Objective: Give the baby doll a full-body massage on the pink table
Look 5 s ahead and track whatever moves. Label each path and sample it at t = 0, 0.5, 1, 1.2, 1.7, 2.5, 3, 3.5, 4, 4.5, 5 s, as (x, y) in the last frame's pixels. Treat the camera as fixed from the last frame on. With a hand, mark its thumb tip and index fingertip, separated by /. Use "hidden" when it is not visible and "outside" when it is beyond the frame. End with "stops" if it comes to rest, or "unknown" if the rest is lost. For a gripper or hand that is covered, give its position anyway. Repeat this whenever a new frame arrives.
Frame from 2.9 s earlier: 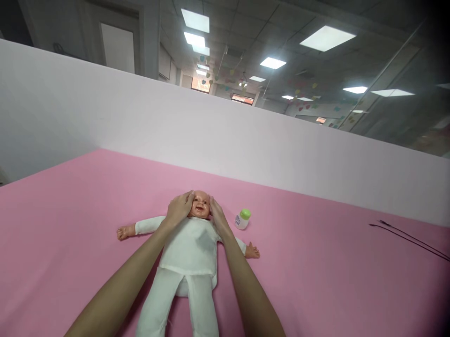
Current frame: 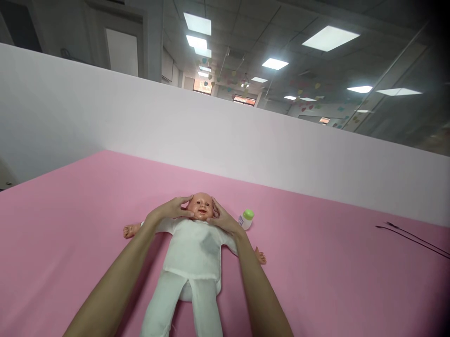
left hand: (195, 216)/(197, 199) (195, 215)/(200, 200) (140, 240)/(143, 235) (130, 236)/(130, 235) (156, 214)/(152, 214) (150, 215)/(149, 217) (174, 254)/(183, 253) (145, 213)/(144, 214) (174, 252)/(183, 247) (154, 221)/(153, 220) (164, 232)/(166, 228)
right hand: (206, 219)/(208, 195) (211, 215)/(211, 197) (240, 254)/(240, 252) (257, 269)/(258, 263) (252, 233)/(250, 228) (249, 234)/(245, 230) (212, 272)/(204, 261) (255, 236)/(253, 234) (211, 271)/(206, 260) (245, 241)/(245, 233) (231, 248)/(231, 239)

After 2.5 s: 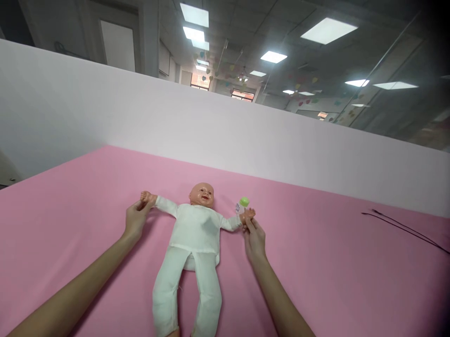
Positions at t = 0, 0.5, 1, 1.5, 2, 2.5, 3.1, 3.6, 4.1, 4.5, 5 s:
left hand: (156, 201)/(155, 203) (179, 233)/(187, 232) (152, 199)/(150, 201) (179, 231)/(186, 227) (160, 206)/(159, 205) (170, 214)/(171, 212) (178, 226)/(183, 223) (156, 203)/(147, 188) (145, 206)/(143, 207) (228, 198)/(231, 201) (232, 189)/(243, 196)
right hand: (244, 217)/(241, 215) (212, 246)/(205, 238) (249, 218)/(248, 217) (212, 245)/(207, 237) (241, 222)/(241, 216) (229, 228)/(229, 221) (219, 239)/(216, 230) (247, 219)/(251, 213) (251, 224)/(251, 231) (250, 209)/(250, 202) (247, 206)/(242, 196)

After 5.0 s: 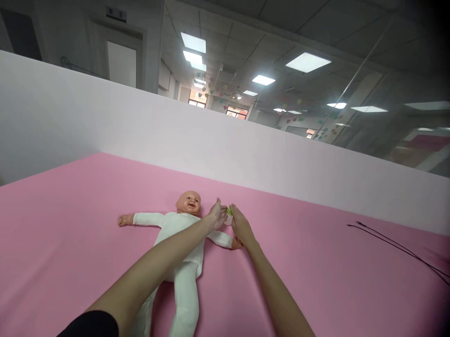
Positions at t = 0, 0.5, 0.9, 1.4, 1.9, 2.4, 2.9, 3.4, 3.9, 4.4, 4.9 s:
right hand: (233, 215)/(229, 205) (208, 210)/(210, 196) (190, 216)/(196, 198) (196, 224)/(205, 208) (206, 242)/(213, 230) (199, 236)/(205, 226) (235, 238)/(240, 246) (227, 235)/(228, 231) (209, 266)/(203, 264) (205, 203)/(205, 213) (207, 252)/(203, 243)

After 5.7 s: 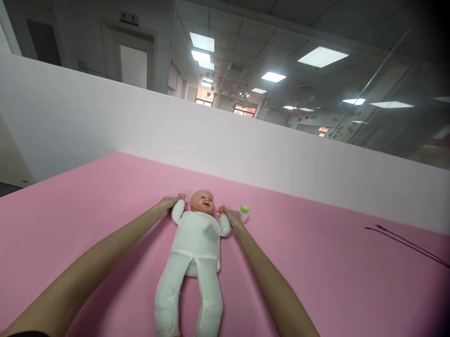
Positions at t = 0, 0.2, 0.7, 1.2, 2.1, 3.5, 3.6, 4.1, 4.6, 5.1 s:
left hand: (188, 196)/(182, 202) (177, 213)/(179, 211) (181, 216)/(182, 217) (185, 198)/(180, 204) (189, 197)/(181, 203) (186, 198)/(179, 205) (178, 216)/(176, 216) (168, 221)/(171, 210) (147, 211)/(142, 219) (201, 210)/(203, 201)
right hand: (221, 207)/(219, 213) (224, 224)/(223, 225) (224, 217)/(221, 214) (222, 209)/(219, 214) (215, 205)/(216, 213) (220, 210)/(220, 214) (226, 232)/(222, 225) (233, 232)/(231, 222) (247, 227)/(249, 229) (245, 216)/(246, 212)

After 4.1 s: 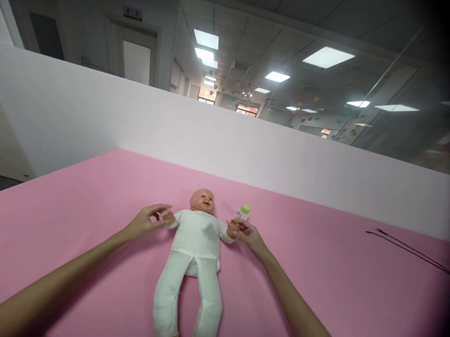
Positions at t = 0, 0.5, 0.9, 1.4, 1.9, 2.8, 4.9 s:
left hand: (168, 220)/(171, 209) (147, 208)/(142, 216) (202, 209)/(204, 200) (233, 197)/(242, 205) (225, 194)/(245, 207) (191, 252)/(193, 227) unknown
right hand: (233, 232)/(231, 222) (247, 228)/(249, 229) (246, 217)/(246, 212) (246, 216)/(243, 205) (220, 215)/(225, 197) (200, 246)/(196, 229) unknown

